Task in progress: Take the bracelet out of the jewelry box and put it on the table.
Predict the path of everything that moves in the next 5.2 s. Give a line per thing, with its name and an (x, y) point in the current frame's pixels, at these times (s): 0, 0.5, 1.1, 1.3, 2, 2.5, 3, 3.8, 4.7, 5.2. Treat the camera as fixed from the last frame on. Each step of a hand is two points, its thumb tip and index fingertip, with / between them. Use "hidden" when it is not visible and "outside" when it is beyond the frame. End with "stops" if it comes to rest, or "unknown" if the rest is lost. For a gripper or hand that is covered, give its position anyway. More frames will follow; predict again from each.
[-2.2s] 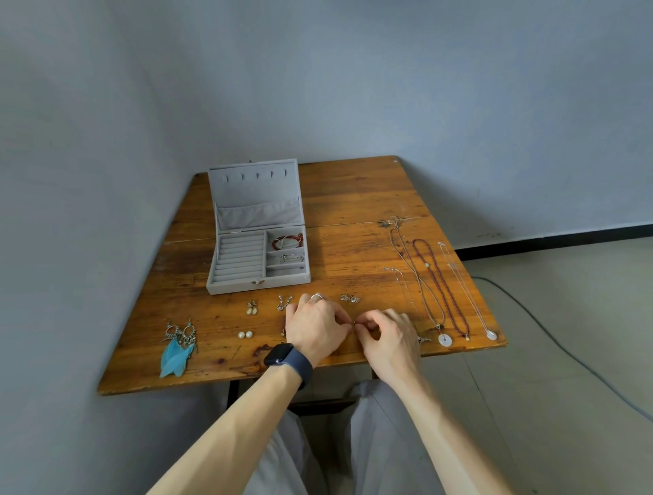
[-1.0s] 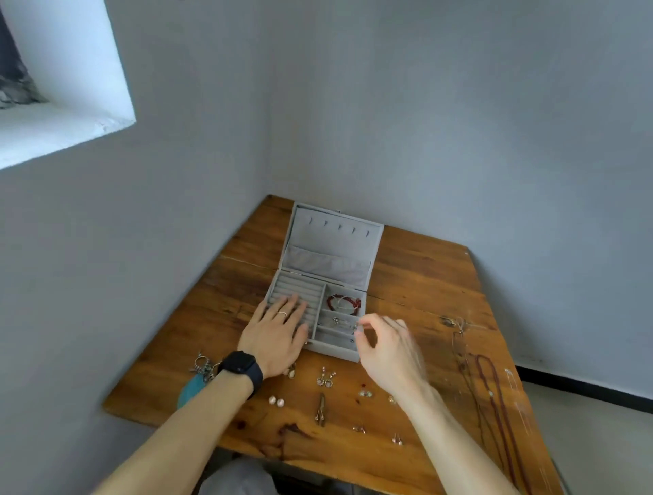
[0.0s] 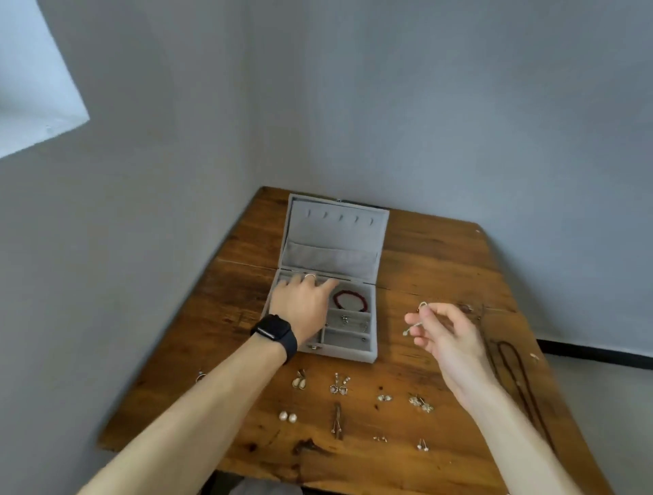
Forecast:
silver bangle with red beads: (416, 319) (479, 375) (410, 303) (413, 306) (418, 307) stops
red bead bracelet: (350, 301) (353, 299) (337, 315) (330, 317) (401, 326) (419, 327) (422, 337) stops
thin silver bangle: (350, 322) (350, 322) (350, 322) (350, 322) (350, 322) (350, 322) (350, 322) hidden (422, 341) (517, 364)
left hand: (326, 291)/(335, 273) (344, 290)/(344, 285) (327, 299)/(327, 295) (320, 298)/(320, 293) (387, 303)/(390, 302) (326, 307)/(321, 284) (325, 306)/(321, 283) (319, 307)/(318, 280) (353, 307)/(355, 281) (482, 377)/(473, 380)
right hand: (422, 311)/(418, 309) (483, 364)/(477, 359) (419, 290)/(415, 293) (429, 298)/(427, 301) (415, 326)/(411, 323) (437, 318)/(432, 319) (430, 325)/(438, 321) (333, 314)/(331, 310) (438, 303)/(432, 305) (525, 337)/(520, 339)

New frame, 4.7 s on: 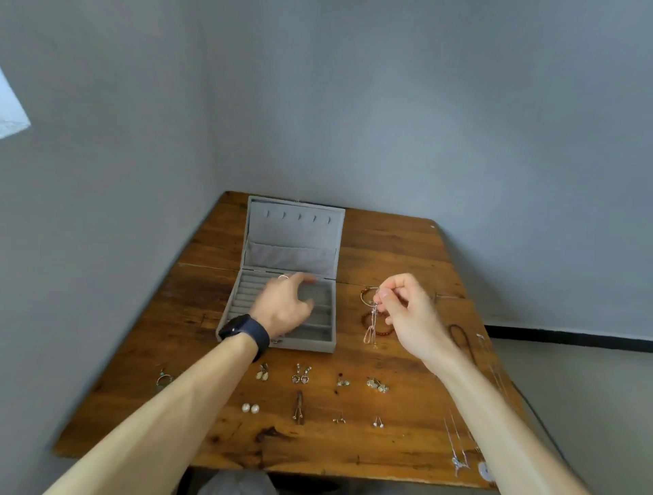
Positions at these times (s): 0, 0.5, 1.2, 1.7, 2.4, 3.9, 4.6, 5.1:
thin silver bangle: (371, 325) (442, 332) (417, 343) (385, 343) (382, 362) (387, 362) stops
thin chain bracelet: hidden (422, 368) (389, 409) (312, 391) (347, 416) outside outside (446, 468)
left hand: (311, 299)/(314, 275) (421, 351)/(417, 355) (385, 384)/(393, 381) (319, 368)/(324, 364) (352, 391)/(353, 385) outside outside/(435, 492) (426, 447)/(420, 440)
right hand: (385, 289)/(379, 291) (456, 311)/(451, 313) (430, 323)/(428, 325) (392, 333)/(390, 325) (386, 380)/(384, 369) outside outside/(448, 483) (449, 453)/(443, 442)

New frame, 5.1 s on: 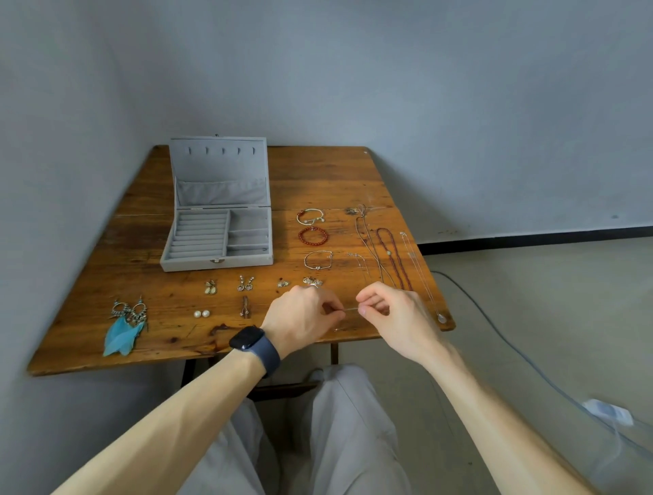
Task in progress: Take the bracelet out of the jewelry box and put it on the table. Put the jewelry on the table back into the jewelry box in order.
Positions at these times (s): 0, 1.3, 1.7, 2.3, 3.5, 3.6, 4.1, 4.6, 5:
thin chain bracelet: (350, 309) hidden hidden (342, 296) stops
thin silver pendant necklace: (363, 269) (363, 269) (363, 269) (363, 269) (367, 283) (367, 273) (317, 198) (247, 192) (226, 215)
left hand: (344, 308)/(342, 306) (315, 295)/(316, 275) (290, 345)/(290, 322) (294, 360)/(289, 323) (354, 211)/(365, 208) (355, 196)/(375, 199) (310, 183)/(318, 205) (178, 173)/(153, 210) (141, 204)/(155, 196)
right hand: (361, 308)/(357, 302) (337, 305)/(337, 281) (323, 306)/(332, 282) (376, 366)/(384, 337) (373, 220)/(367, 218) (368, 201)/(362, 197) (319, 162)/(310, 160) (311, 169)/(307, 168) (296, 222)/(295, 210)

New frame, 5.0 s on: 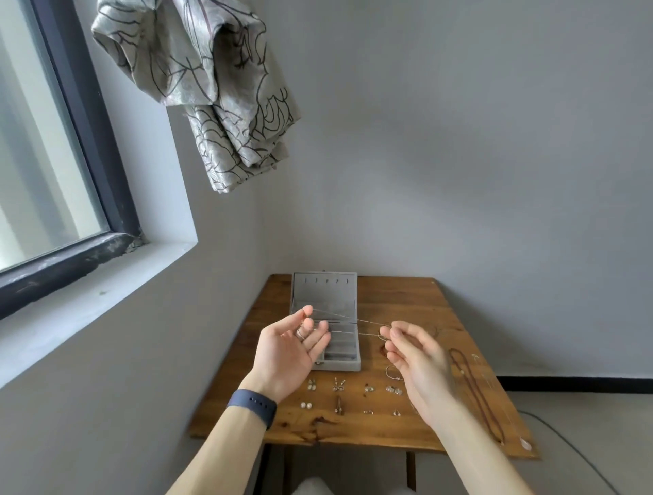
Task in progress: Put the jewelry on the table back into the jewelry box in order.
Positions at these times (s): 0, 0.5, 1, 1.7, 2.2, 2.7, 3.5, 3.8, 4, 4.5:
thin silver pendant necklace: (345, 326) (332, 334) (312, 284) (317, 285) (315, 284) (314, 284) (314, 290) stops
left hand: (311, 316)/(317, 312) (301, 321)/(304, 319) (290, 260)/(291, 262) (312, 270)/(313, 270) (310, 279)/(308, 280) (307, 280)/(306, 282) (291, 333)/(293, 316) (248, 374)/(246, 355) (236, 400)/(229, 382) (235, 406)/(229, 387)
right hand: (391, 333)/(390, 325) (367, 350)/(367, 344) (330, 293)/(329, 291) (318, 293)/(318, 291) (320, 281)/(321, 282) (318, 279)/(320, 279) (314, 316)/(312, 298) (280, 356)/(278, 341) (266, 388)/(264, 372) (258, 378)/(264, 369)

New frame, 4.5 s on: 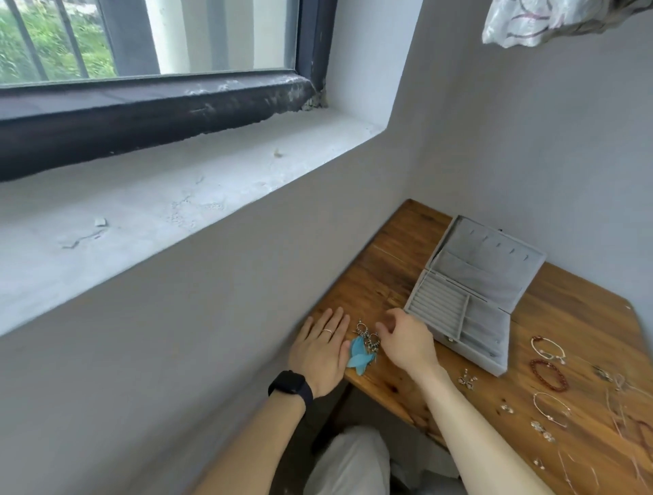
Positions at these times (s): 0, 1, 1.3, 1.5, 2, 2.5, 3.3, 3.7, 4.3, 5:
turquoise feather earring: (367, 352) (416, 352) (478, 403) (489, 405) (513, 367) (484, 304) (472, 251) (469, 249) (477, 244) (477, 244)
turquoise feather earring: (357, 347) (354, 341) (356, 341) (390, 332) (465, 351) (454, 296) (437, 259) (436, 259) (435, 261) (466, 264)
left hand: (347, 337)/(344, 311) (364, 308)/(352, 296) (366, 311)/(363, 313) (394, 295)/(393, 296) (493, 310)/(490, 318) (476, 264)/(476, 270) (456, 237)/(445, 228) (455, 238)/(449, 227) (453, 239)/(447, 228) (473, 245)/(471, 241)
right hand: (379, 321)/(385, 312) (444, 320)/(440, 321) (484, 359)/(477, 355) (493, 359)/(488, 346) (496, 317)/(506, 313) (476, 272)/(472, 273) (469, 227)/(462, 234) (469, 230)/(466, 236) (499, 231)/(506, 229) (491, 239)/(496, 226)

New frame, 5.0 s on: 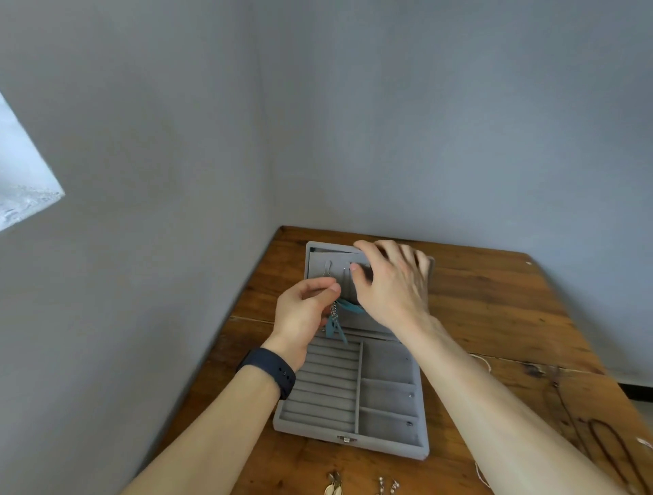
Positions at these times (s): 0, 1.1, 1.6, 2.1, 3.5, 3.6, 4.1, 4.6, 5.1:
turquoise feather earring: (334, 319) (362, 331) (339, 296) (341, 296) (335, 294) stops
left hand: (338, 285)/(335, 279) (337, 295)/(341, 285) (322, 275)/(306, 248) (318, 278)/(309, 251) (314, 308)/(320, 305) (312, 308)/(319, 303) (313, 307)/(320, 301) (329, 287)/(305, 259) (324, 294)/(304, 266)
right hand: (357, 265)/(360, 244) (351, 290)/(345, 292) (334, 261)/(329, 266) (330, 271)/(339, 281) (329, 297)/(333, 287) (330, 299)/(330, 291) (332, 308)/(325, 303) (341, 311)/(340, 290) (343, 312)/(346, 290)

